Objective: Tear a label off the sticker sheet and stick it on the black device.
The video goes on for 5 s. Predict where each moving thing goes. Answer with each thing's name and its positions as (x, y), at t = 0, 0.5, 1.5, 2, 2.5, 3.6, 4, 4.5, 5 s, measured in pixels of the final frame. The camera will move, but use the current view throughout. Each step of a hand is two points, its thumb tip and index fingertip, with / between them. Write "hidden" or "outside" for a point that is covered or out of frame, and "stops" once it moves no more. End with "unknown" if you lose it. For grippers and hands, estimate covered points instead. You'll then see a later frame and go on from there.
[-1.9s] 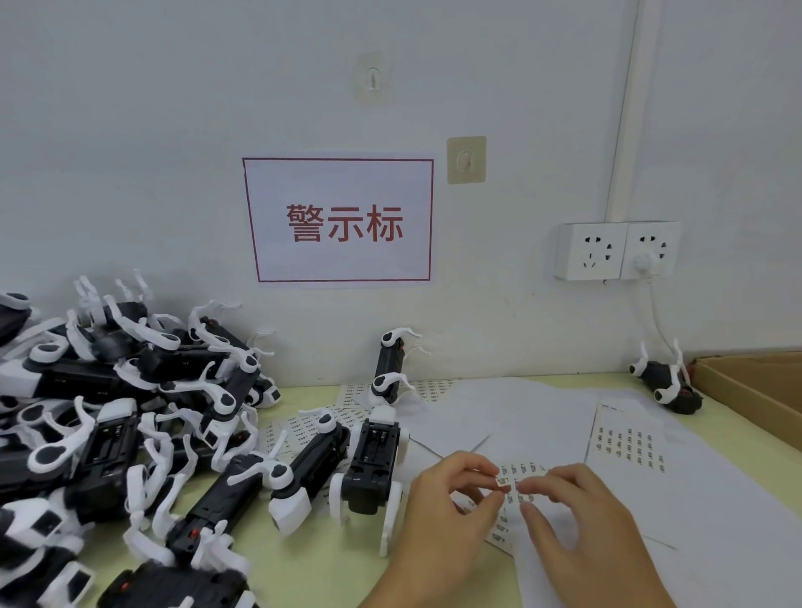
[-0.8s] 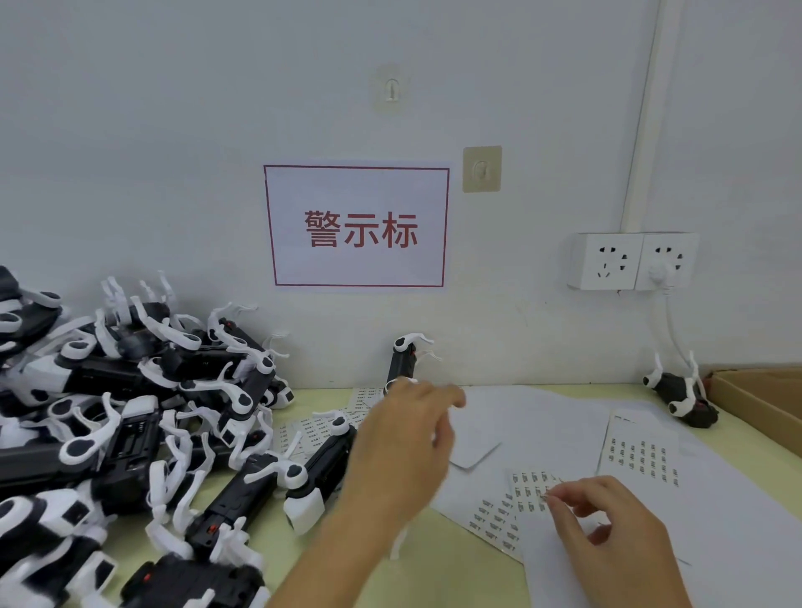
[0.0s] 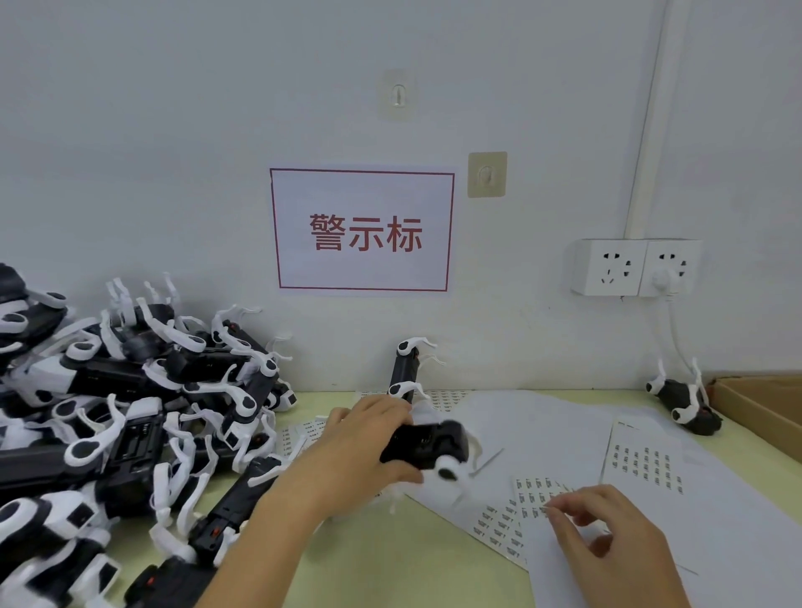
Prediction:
black robot dog device with white legs: (416, 445) (429, 424) (426, 464) (425, 472) (430, 480) stops
small white label: (544, 508) (544, 506) (541, 511) (539, 505) (450, 397) (440, 433) (440, 434) hidden hidden
left hand: (425, 473)/(419, 433) (461, 415)/(440, 422) (458, 466)/(428, 407) (452, 465)/(435, 417) (448, 453)/(443, 425) (453, 469)/(444, 424) (432, 444)/(444, 423) stops
right hand: (545, 523)/(544, 526) (545, 523)/(543, 527) (539, 528)/(538, 529) (537, 525)/(535, 525) (452, 398)/(452, 407) (437, 431)/(438, 437) (438, 433)/(442, 441) (437, 453)/(444, 470) (435, 445)/(441, 463)

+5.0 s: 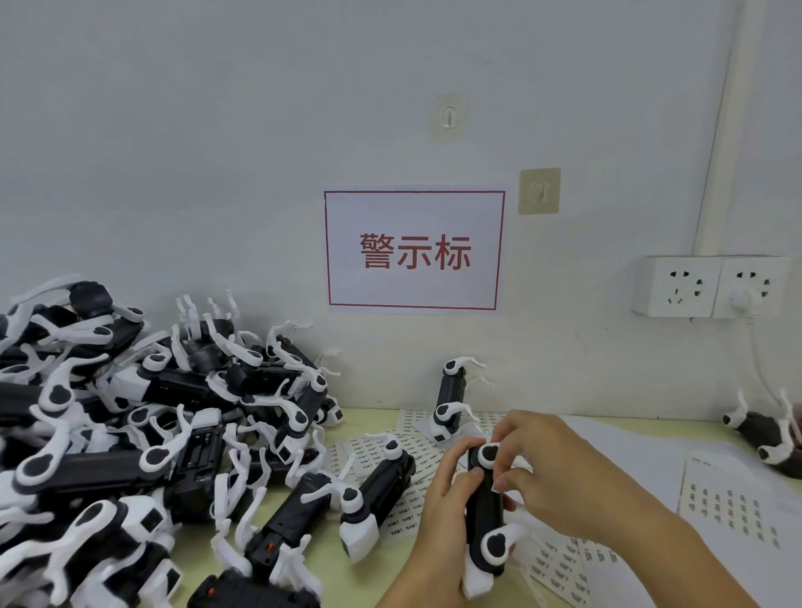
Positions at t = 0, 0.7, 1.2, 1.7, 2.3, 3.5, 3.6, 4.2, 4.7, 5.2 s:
left hand: (484, 476)/(499, 447) (506, 508)/(501, 448) (505, 516)/(502, 451) (505, 515)/(502, 451) (502, 514)/(502, 449) (509, 500)/(502, 450) (504, 500)/(501, 451) (496, 492)/(501, 453) (503, 495)/(501, 450) (503, 491)/(498, 450)
right hand: (490, 473)/(498, 493) (491, 470)/(497, 488) (484, 462)/(487, 473) (487, 464)/(491, 463) (493, 475)/(501, 488) (495, 462)/(490, 478) (493, 462)/(488, 477) (488, 459)/(482, 462) (491, 455)/(486, 460) (491, 456)/(481, 451)

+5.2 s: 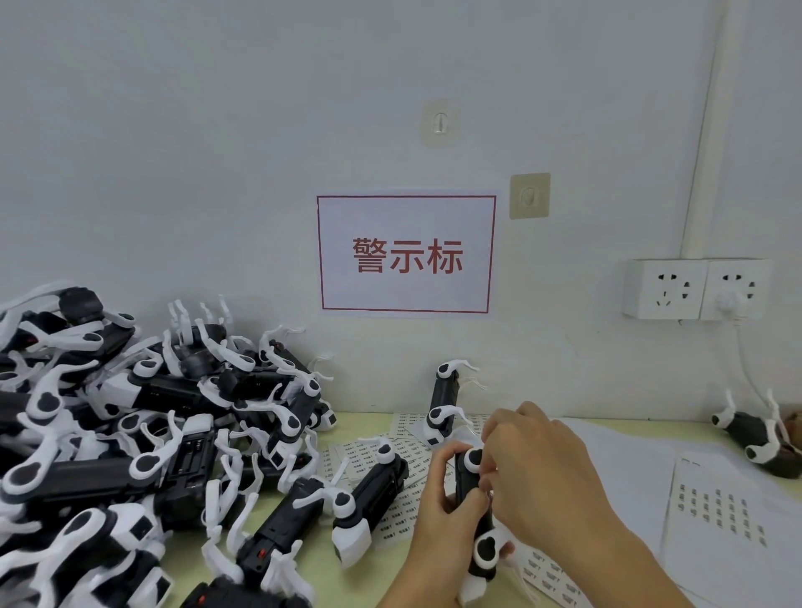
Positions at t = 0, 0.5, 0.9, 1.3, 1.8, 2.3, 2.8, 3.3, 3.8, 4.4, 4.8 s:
left hand: (494, 494)/(489, 453) (483, 495)/(487, 455) (490, 503)/(487, 455) (488, 508)/(488, 454) (495, 515)/(491, 453) (496, 522)/(493, 454) (478, 486)/(486, 455) (489, 512)/(487, 456) (485, 510)/(486, 458) (496, 510)/(492, 457) (484, 504)/(493, 456)
right hand: (483, 458)/(473, 454) (475, 455)/(481, 457) (469, 477)/(486, 435) (483, 464)/(488, 441) (486, 490)/(457, 459) (474, 490)/(458, 456) (487, 496)/(456, 470) (473, 474)/(460, 469) (474, 473)/(458, 468) (474, 485)/(462, 473) (491, 501)/(463, 474)

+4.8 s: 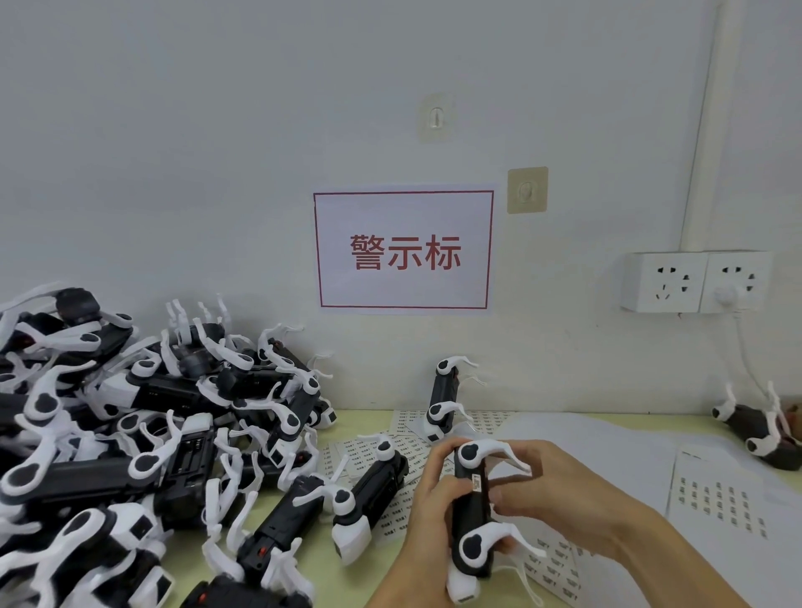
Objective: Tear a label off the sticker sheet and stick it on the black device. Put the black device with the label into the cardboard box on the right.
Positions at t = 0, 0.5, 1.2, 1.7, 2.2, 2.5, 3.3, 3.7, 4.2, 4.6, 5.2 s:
black robot dog device with white legs: (471, 508) (482, 506) (473, 451) (484, 460) (500, 463) (503, 450) (495, 441) (557, 433) outside outside outside
small white label: (476, 483) (492, 481) (486, 439) (499, 453) (515, 446) (524, 442) (512, 441) (582, 435) outside outside outside
left hand: (483, 499)/(492, 452) (497, 487)/(483, 419) (436, 455)/(441, 463) (435, 448)/(443, 454) (452, 453)/(450, 450) (439, 444)/(454, 439) (459, 445)/(443, 426) (501, 435)/(496, 414) (766, 455)/(774, 433) outside outside
right hand: (491, 497)/(462, 469) (487, 440)/(475, 462) (505, 419)/(499, 420) (514, 443)/(514, 447) (551, 435)/(529, 468) (558, 426)/(527, 442) (548, 421)/(525, 424) (610, 422)/(579, 427) outside outside outside

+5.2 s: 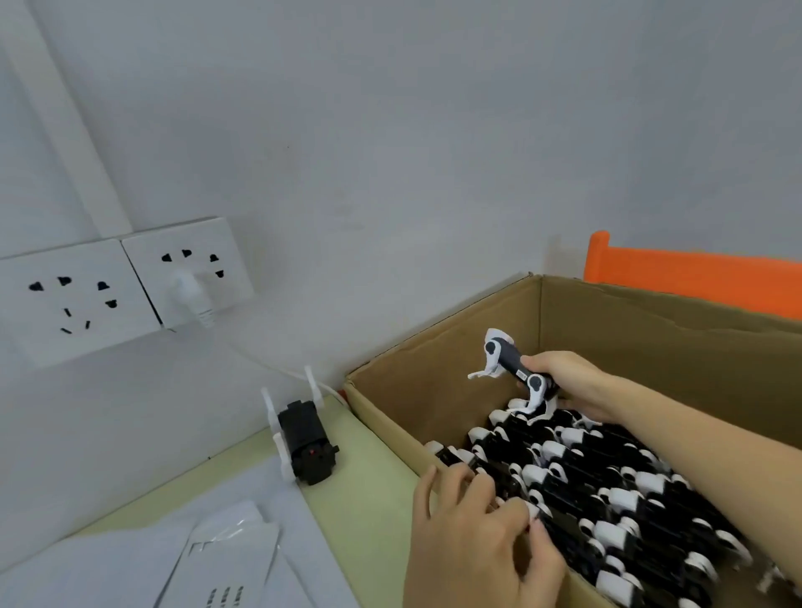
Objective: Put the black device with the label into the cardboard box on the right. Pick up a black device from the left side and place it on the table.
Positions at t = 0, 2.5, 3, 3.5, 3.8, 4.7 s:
right hand: (520, 359)/(516, 374) outside unknown

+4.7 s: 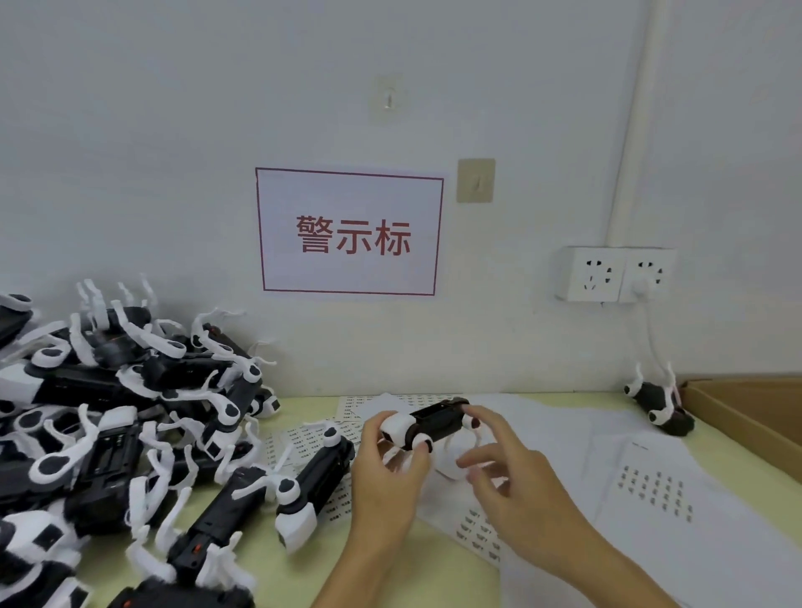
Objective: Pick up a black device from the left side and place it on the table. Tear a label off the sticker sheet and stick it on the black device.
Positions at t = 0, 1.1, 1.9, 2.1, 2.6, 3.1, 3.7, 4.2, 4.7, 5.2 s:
long white sticker sheet: (539, 573) (546, 564) (527, 522) (535, 533) (536, 543) (530, 543) (540, 531) (546, 538) (540, 538) (540, 539)
left hand: (422, 442)/(409, 416) (536, 523)/(518, 490) (497, 472)/(489, 442) (508, 495)/(501, 444) (513, 491)/(513, 467) (510, 494)/(519, 476) (507, 481)/(505, 478) (524, 486)/(530, 484) (518, 496)/(521, 507) (520, 495)/(523, 506)
right hand: (471, 465)/(458, 408) (538, 504)/(566, 441) (534, 470)/(554, 438) (531, 489)/(541, 448) (536, 503)/(545, 458) (527, 480)/(525, 483) (528, 494)/(523, 493) (525, 491)/(523, 504) (529, 506)/(517, 513) (523, 505)/(521, 523)

